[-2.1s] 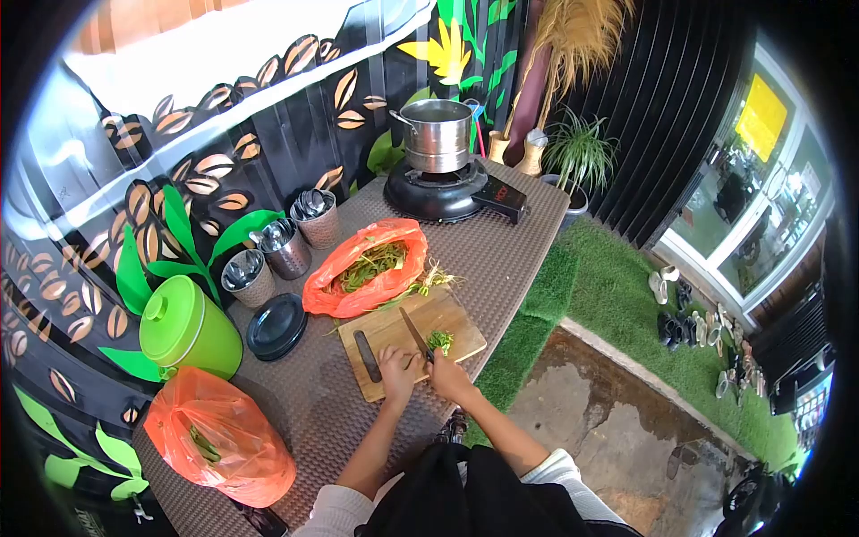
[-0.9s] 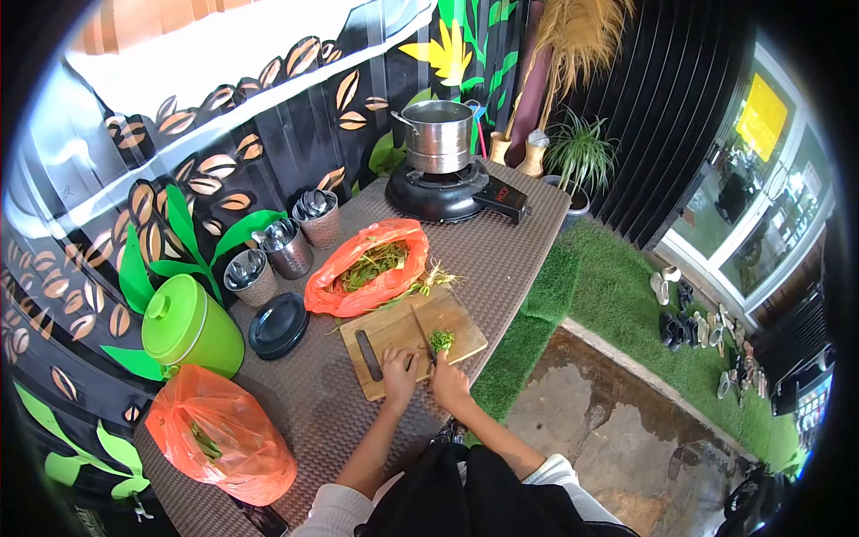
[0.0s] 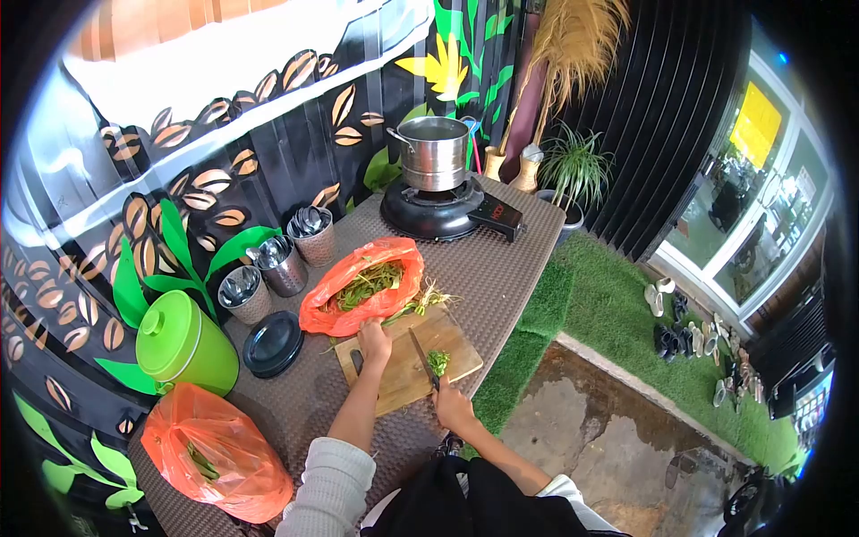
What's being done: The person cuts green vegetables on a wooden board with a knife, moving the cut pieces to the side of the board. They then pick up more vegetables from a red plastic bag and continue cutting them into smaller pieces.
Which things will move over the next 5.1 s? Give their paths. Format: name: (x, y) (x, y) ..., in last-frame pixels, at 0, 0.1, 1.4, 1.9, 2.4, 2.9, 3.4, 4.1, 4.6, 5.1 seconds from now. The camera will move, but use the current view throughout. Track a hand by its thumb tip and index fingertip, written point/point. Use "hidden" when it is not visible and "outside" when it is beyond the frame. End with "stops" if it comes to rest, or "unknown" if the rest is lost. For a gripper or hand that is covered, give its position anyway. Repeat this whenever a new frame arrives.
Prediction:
green vegetable stalks: (391, 320) (390, 319) (405, 372) (402, 384) (406, 384) stops
left hand: (384, 325)/(382, 316) (383, 325)/(382, 318) (413, 378)/(413, 370) (414, 379)/(409, 373) (418, 375)/(414, 373) (417, 376)/(414, 373) (417, 377)/(414, 374) (416, 381)/(415, 378) (420, 377)/(420, 373) (418, 375)/(420, 371)

